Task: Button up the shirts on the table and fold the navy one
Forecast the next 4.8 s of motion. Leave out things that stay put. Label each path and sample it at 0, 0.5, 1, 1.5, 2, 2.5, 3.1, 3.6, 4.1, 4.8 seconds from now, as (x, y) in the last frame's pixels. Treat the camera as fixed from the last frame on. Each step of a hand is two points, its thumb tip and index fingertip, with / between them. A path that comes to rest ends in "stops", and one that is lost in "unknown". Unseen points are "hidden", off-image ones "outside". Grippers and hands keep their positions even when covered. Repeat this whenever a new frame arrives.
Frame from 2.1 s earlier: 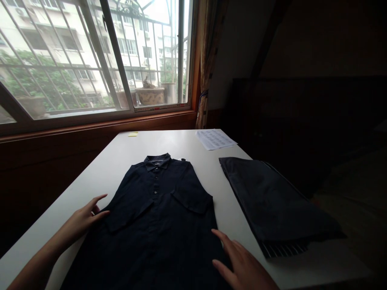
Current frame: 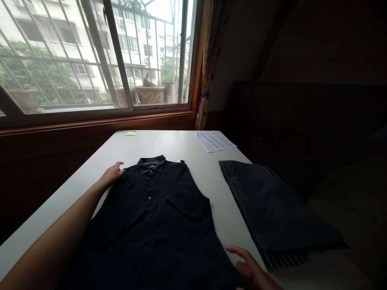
navy button-up shirt: (151, 227) (146, 229) (147, 221) (146, 221) (147, 223) (153, 227) (153, 226) (148, 223) (148, 225) (151, 221)
left hand: (125, 170)/(123, 164) (96, 173)/(92, 167) (51, 196)/(45, 195) (61, 195)/(59, 190) (58, 199)/(59, 191) (26, 253)/(43, 234) (83, 180)/(80, 176) (73, 188)/(68, 190) (58, 200)/(53, 202) (113, 175)/(109, 177)

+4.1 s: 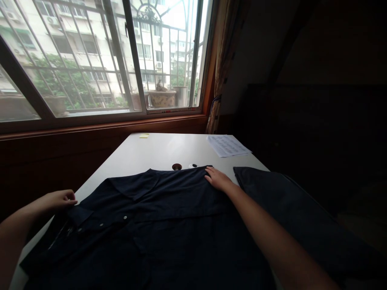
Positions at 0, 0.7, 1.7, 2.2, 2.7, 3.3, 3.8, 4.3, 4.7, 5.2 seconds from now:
navy button-up shirt: (160, 227) (163, 223) (162, 217) (156, 226) stops
left hand: (82, 196)/(78, 198) (129, 176)/(125, 178) (124, 171)/(123, 171) (167, 180)/(166, 171) (161, 180)/(163, 171) (172, 236)/(179, 217) (168, 242)/(178, 224) (166, 265)/(178, 240) (176, 267)/(185, 238) (192, 288)/(202, 254)
right hand: (206, 176)/(206, 170) (213, 171)/(214, 171) (208, 160)/(205, 160) (173, 179)/(175, 170) unknown

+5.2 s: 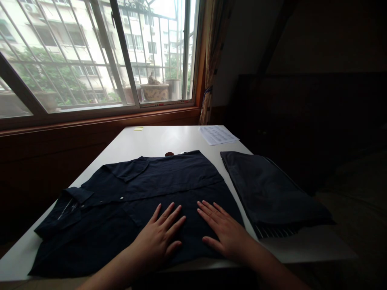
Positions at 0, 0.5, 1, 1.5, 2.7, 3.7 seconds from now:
right hand: (205, 239)/(197, 211) (228, 214)/(217, 203) (228, 215)/(219, 202) (223, 221)/(217, 205) (225, 220)/(218, 204) (229, 249)/(222, 211)

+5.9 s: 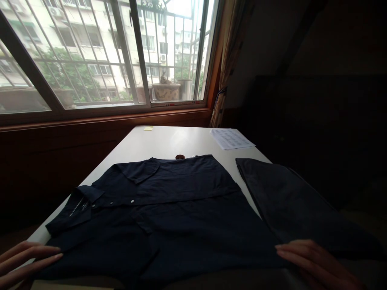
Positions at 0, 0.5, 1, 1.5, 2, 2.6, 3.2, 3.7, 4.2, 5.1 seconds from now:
navy button-up shirt: (160, 211) (161, 204) (161, 196) (165, 196) (162, 199) (159, 198) (160, 196) (160, 192) stops

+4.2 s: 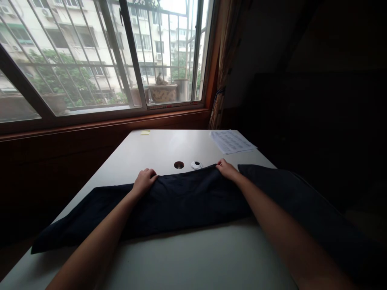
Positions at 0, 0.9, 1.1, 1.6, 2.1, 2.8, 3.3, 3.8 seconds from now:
left hand: (158, 175)/(156, 177) (142, 205)/(147, 189) (137, 203)/(142, 188) (159, 186)/(159, 175) (111, 183)/(113, 172) (111, 222)/(114, 203) (105, 198)/(108, 196) (109, 198)/(110, 198)
right hand: (217, 166)/(217, 165) (235, 193)/(230, 182) (236, 191)/(226, 181) (194, 183)/(199, 172) (210, 180)/(214, 170) unknown

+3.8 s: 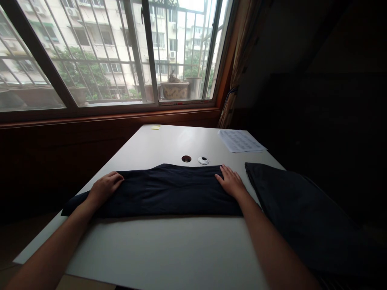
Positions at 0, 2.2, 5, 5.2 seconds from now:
navy button-up shirt: (167, 192) (167, 192) (149, 206) (163, 207)
left hand: (122, 180)/(123, 181) (98, 190)/(101, 181) unknown
right hand: (217, 175)/(221, 167) (225, 175)/(225, 168) (201, 203)/(197, 183) (221, 191)/(215, 176)

